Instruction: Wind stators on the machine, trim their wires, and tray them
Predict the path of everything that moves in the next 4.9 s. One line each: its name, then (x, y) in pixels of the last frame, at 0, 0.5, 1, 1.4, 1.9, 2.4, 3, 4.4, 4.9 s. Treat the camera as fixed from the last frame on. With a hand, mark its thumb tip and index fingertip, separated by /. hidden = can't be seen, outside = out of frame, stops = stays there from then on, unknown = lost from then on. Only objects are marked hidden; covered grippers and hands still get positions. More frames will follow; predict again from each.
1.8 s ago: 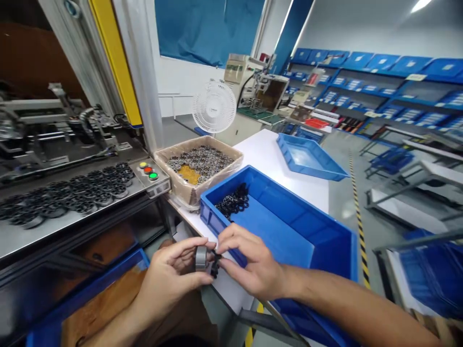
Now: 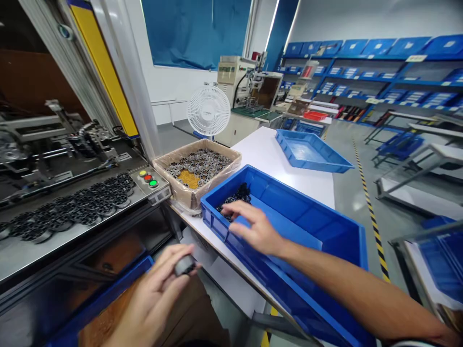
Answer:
steel stator core: (184, 266) outside outside hidden hidden hidden hidden hidden hidden
steel stator core: hidden hidden hidden hidden hidden (190, 208) (195, 275) (192, 276) (173, 255)
black plastic end cap: hidden hidden hidden hidden hidden (232, 213) (204, 277) (202, 281) (174, 260)
left hand: (180, 276)/(189, 252) outside (10, 240)/(8, 235) (59, 204)/(49, 191) (187, 169)/(183, 164) (193, 205)/(193, 195) (208, 296)/(203, 255) (196, 280)/(197, 256) (176, 267)/(179, 244)
right hand: (225, 227)/(222, 208) (234, 192)/(237, 185) unknown

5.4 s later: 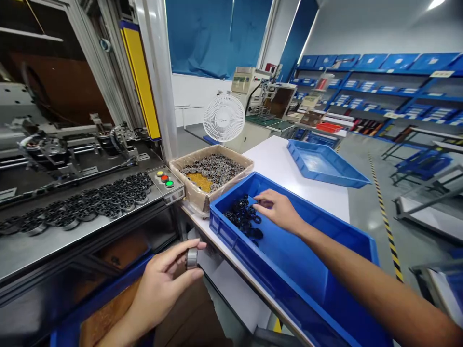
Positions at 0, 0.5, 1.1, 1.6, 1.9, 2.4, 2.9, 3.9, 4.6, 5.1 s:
steel stator core: (192, 258) (216, 278) (216, 286) (221, 282) (222, 291) (26, 250) outside hidden hidden hidden
black plastic end cap: (253, 207) (227, 280) (224, 290) (227, 288) (227, 298) hidden hidden hidden hidden hidden
black plastic end cap: hidden hidden hidden hidden hidden hidden hidden (254, 222) (216, 284) (217, 287)
left hand: (201, 268)/(201, 242) (232, 300)/(227, 259) (230, 310)/(230, 264) (222, 300)/(220, 255) (218, 301)/(225, 266) (39, 254)/(33, 243) (29, 233)/(27, 227) (199, 163)/(195, 160) (214, 303)/(210, 261) (219, 305)/(215, 264)
right hand: (255, 210)/(254, 205) (235, 287)/(230, 268) (232, 300)/(225, 281) (227, 297)/(220, 243) (227, 307)/(219, 258) (234, 260)/(228, 238) (258, 233)/(254, 220) (254, 221)/(251, 223) (222, 279)/(217, 277) (224, 299)/(217, 277)

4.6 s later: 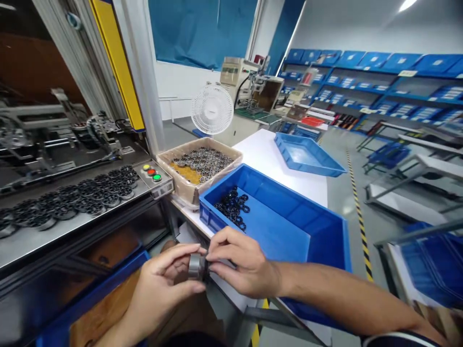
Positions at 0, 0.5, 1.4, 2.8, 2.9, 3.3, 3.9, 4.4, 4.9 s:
steel stator core: (195, 267) (196, 269) (195, 265) (181, 249) (186, 252) (202, 266) (197, 269) (201, 266) (175, 260)
black plastic end cap: (204, 268) (205, 270) (203, 271) (187, 248) hidden hidden hidden hidden hidden
black plastic end cap: hidden hidden hidden (225, 209) (213, 241) (210, 266) (206, 269) (206, 269) (180, 260)
left hand: (203, 286)/(199, 248) (208, 286)/(203, 250) (206, 277)/(200, 248) (186, 255)/(189, 233) (197, 264)/(197, 236) (217, 286)/(212, 247) (214, 292)/(209, 249) (202, 275)/(209, 242) (168, 269)/(176, 238)
right hand: (210, 263)/(205, 261) (212, 280)/(205, 261) (205, 287)/(207, 262) (230, 208)/(229, 206) (219, 231)/(216, 228) (215, 262)/(208, 257) (212, 281)/(206, 259) (207, 283)/(201, 252) (208, 266)/(203, 236)

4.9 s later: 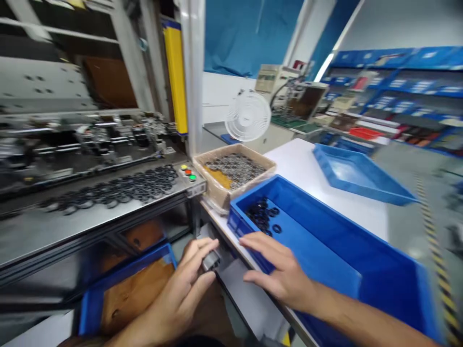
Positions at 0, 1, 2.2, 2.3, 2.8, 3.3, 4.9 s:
steel stator core: hidden hidden (205, 235) (198, 242) (234, 275) (234, 277) (202, 253)
black plastic end cap: hidden hidden (275, 230) (275, 229) (245, 275) (245, 281) (195, 257)
left hand: (204, 268)/(212, 240) (197, 177)/(196, 168) (212, 245)/(214, 227) (207, 256)/(207, 231) (242, 301)/(239, 259) (246, 299)/(243, 260) (215, 264)/(213, 233)
right hand: (245, 277)/(241, 244) (273, 251)/(266, 242) (279, 232)/(274, 231) (280, 227)/(275, 228) (242, 292)/(246, 287) (250, 284)/(248, 269) unknown

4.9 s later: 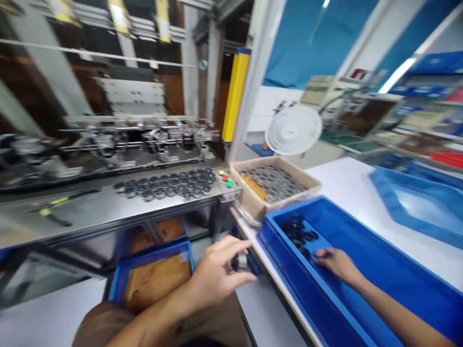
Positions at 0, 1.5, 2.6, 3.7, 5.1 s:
steel stator core: (242, 260) (283, 295) (284, 296) (175, 198) hidden
left hand: (255, 275)/(254, 243) (294, 323)/(298, 280) (296, 328)/(305, 285) (178, 199)/(177, 193) (265, 180)/(261, 177)

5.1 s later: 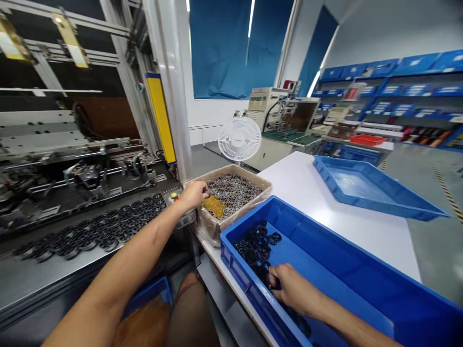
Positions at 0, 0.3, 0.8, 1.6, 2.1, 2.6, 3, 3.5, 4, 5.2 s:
steel stator core: (205, 191) (183, 267) (186, 333) (206, 341) outside (199, 323) (181, 322) (178, 328) outside outside
black plastic end cap: (273, 280) (265, 270) outside outside outside (204, 330) hidden hidden hidden hidden
black plastic end cap: hidden hidden hidden hidden hidden hidden (261, 247) (264, 241) outside outside
left hand: (214, 194)/(212, 191) (191, 274)/(184, 260) outside/(193, 310) outside/(212, 312) outside/(217, 320) (203, 338)/(209, 305) (195, 333)/(198, 297) outside/(196, 301) outside/(213, 336) outside/(209, 342)
right hand: (278, 292)/(275, 291) (271, 275)/(277, 277) outside/(209, 340) outside/(216, 341) outside (239, 277)/(240, 256) (259, 253)/(260, 245) (263, 242)/(261, 240) outside outside

